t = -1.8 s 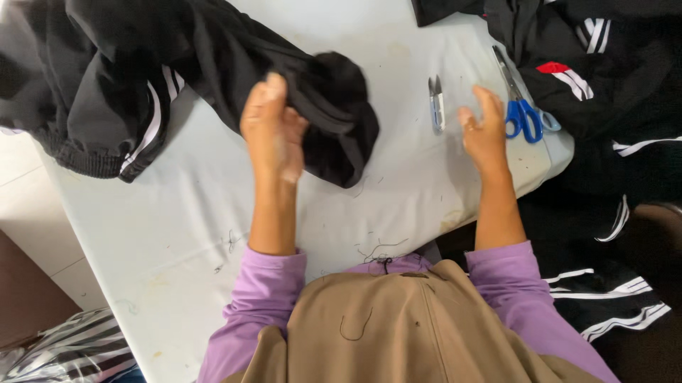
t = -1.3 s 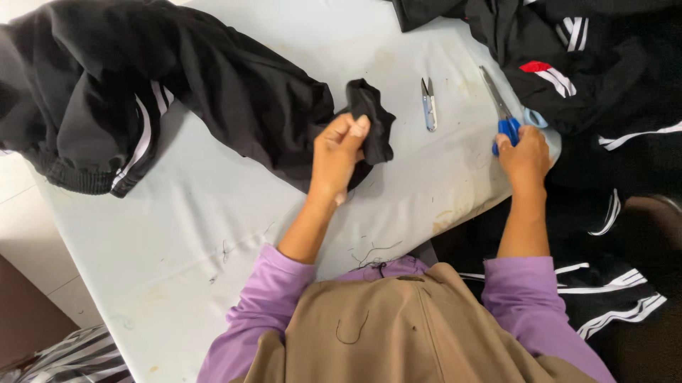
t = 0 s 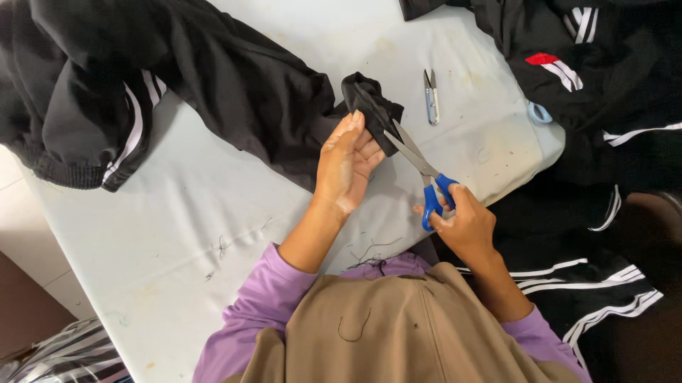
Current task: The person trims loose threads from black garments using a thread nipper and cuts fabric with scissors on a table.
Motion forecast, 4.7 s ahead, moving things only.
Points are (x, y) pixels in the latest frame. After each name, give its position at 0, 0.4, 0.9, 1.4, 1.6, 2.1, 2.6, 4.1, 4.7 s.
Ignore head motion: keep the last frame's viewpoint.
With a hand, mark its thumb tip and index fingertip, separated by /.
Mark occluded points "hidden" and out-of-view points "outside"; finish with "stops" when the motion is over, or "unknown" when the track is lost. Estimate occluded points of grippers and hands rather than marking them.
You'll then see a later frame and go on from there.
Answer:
black track pants with white stripes: (165, 59) (166, 58) (167, 57) (169, 55) (170, 55) (174, 55) (173, 54) (190, 60) (189, 62)
blue-handled scissors: (428, 176) (430, 177) (424, 171) (424, 162) (427, 167) (419, 166) (423, 172) (428, 173) (429, 180)
left hand: (360, 119)/(366, 110) (354, 118)/(363, 110) (367, 123)/(375, 117) (381, 141)/(388, 135) (378, 137)/(384, 129) (391, 148)/(389, 115) (382, 137)/(375, 107) (402, 155)/(386, 109) (390, 153)/(381, 116)
right hand: (433, 209)/(443, 193) (441, 204)/(445, 198) (426, 206)/(437, 193) (412, 199)/(437, 186) (429, 199)/(436, 191) (413, 208)/(430, 187) (417, 203)/(435, 198) (434, 209)/(437, 193) (433, 218)/(441, 205)

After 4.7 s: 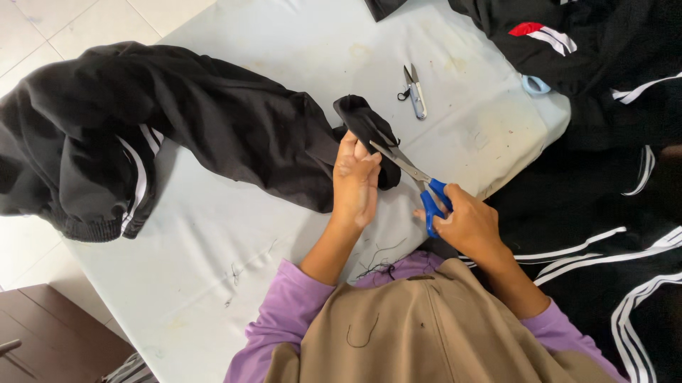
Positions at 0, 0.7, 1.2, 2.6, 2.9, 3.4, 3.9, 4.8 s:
blue-handled scissors: (420, 179) (419, 172) (421, 179) (425, 182) (434, 184) (428, 179) (430, 189) (433, 182)
left hand: (378, 158)/(363, 123) (392, 166)/(373, 126) (381, 158)/(371, 128) (373, 145)/(377, 133) (387, 158)/(382, 136) (391, 162)/(381, 133) (374, 138)/(378, 135) (392, 148)/(379, 119)

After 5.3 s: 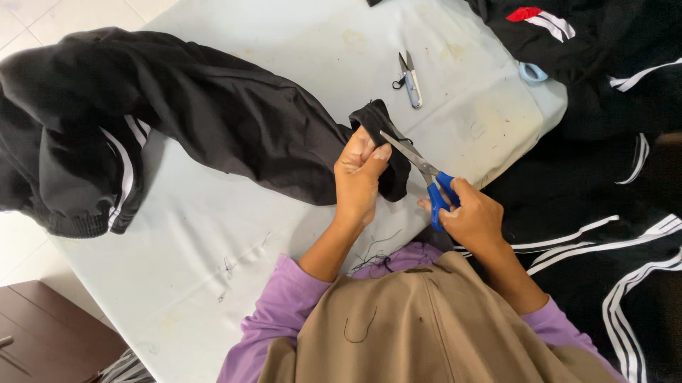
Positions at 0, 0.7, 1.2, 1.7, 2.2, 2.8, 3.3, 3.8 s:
black track pants with white stripes: (163, 103) (165, 102) (165, 103) (156, 103) (133, 121) (177, 145) (139, 155) (135, 130)
blue-handled scissors: (428, 171) (426, 167) (431, 167) (436, 133) (417, 153) (491, 92) stops
left hand: (390, 146)/(378, 115) (398, 153)/(386, 119) (407, 159)/(391, 127) (326, 143)/(335, 131) (255, 139)/(261, 155) (172, 162)/(214, 174) (275, 127)/(290, 146) (266, 165)/(277, 148)
right hand: (433, 203)/(451, 193) (441, 201)/(444, 187) (442, 197)/(450, 186) (416, 173)/(435, 160) (438, 180)/(440, 159) (488, 120)/(488, 122) (377, 165)/(366, 153) (420, 134)/(404, 123)

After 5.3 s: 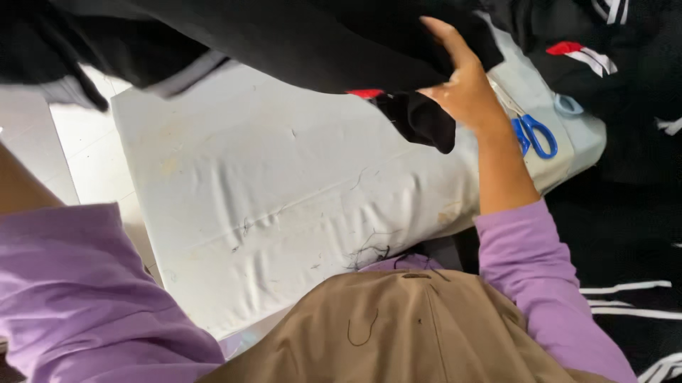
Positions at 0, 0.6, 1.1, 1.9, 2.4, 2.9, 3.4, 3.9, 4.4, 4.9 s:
black track pants with white stripes: (277, 32) (219, 95) (219, 95) (225, 107) (215, 116) (225, 111) (230, 110) (231, 113) (235, 112) (224, 116)
small thread nipper: (422, 91) (422, 91) (422, 91) (422, 91) (422, 91) (422, 91) (422, 91) (422, 91) (422, 91) (442, 96)
left hand: outside/(12, 56) (310, 131)/(309, 116) (337, 138)/(340, 128) (308, 153)/(298, 141) (290, 132)/(298, 138) (296, 140)/(320, 143) (376, 151)/(357, 145) (376, 153)/(376, 149) (340, 145)/(346, 149) (364, 183)/(369, 184)
right hand: (409, 83)/(420, 20) (435, 110)/(435, 97) unknown

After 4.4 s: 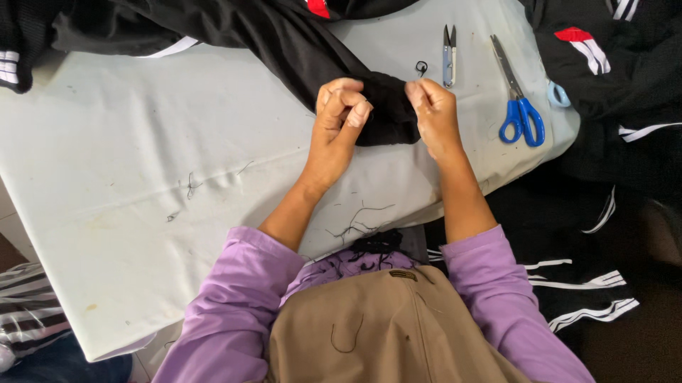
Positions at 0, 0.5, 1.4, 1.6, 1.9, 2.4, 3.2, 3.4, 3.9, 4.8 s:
black track pants with white stripes: (202, 19) (193, 19) (208, 16) (207, 19) (223, 25) (223, 25) (182, 9) (164, 12) (161, 27) (195, 20)
small thread nipper: (449, 56) (454, 68) (402, 136) (401, 134) (410, 125) (461, 192) (441, 147) (404, 137) (366, 141) (433, 196)
left hand: (363, 105)/(368, 110) (383, 158)/(386, 159) (391, 168)/(392, 167) (391, 170)/(390, 169) (395, 171)/(395, 171) (394, 150)/(401, 145) (311, 10)/(320, 18) (257, 31)/(282, 30) (258, 29)/(280, 26) (302, 107)/(310, 86)
right hand: (418, 79)/(410, 91) (454, 82)/(462, 66) (403, 139)/(410, 119) (402, 136)/(407, 116) (409, 136)/(411, 114) (426, 194)/(427, 198) (411, 154)/(394, 146) (381, 139)/(365, 136) (354, 134)/(352, 141) (403, 193)/(402, 204)

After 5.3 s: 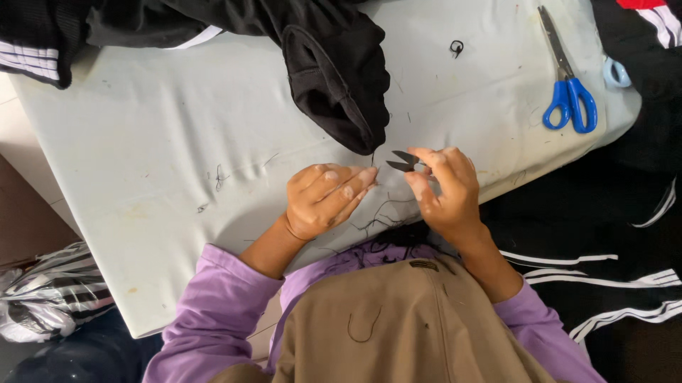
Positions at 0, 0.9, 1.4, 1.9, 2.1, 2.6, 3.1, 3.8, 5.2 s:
black track pants with white stripes: (218, 15) outside outside outside outside outside outside outside outside
small thread nipper: (413, 164) (383, 129) (491, 110) (477, 124) (451, 105) (455, 139) (451, 139) (460, 135) (509, 6)
left hand: (368, 183)/(374, 177) (328, 127)/(335, 130) (371, 112)/(372, 61) (364, 115)/(365, 67) (372, 116)/(379, 72) (441, 128)/(446, 116) (429, 115)/(430, 113) (444, 157)/(436, 157) (351, 30)/(357, 28)
right hand: (407, 171)/(409, 151) (361, 141)/(385, 120) (474, 113)/(470, 117) (464, 126)/(459, 123) (434, 113)/(435, 109) (437, 147)/(438, 147) (453, 144)/(468, 122) (458, 134)/(464, 118) (452, 65)/(444, 53)

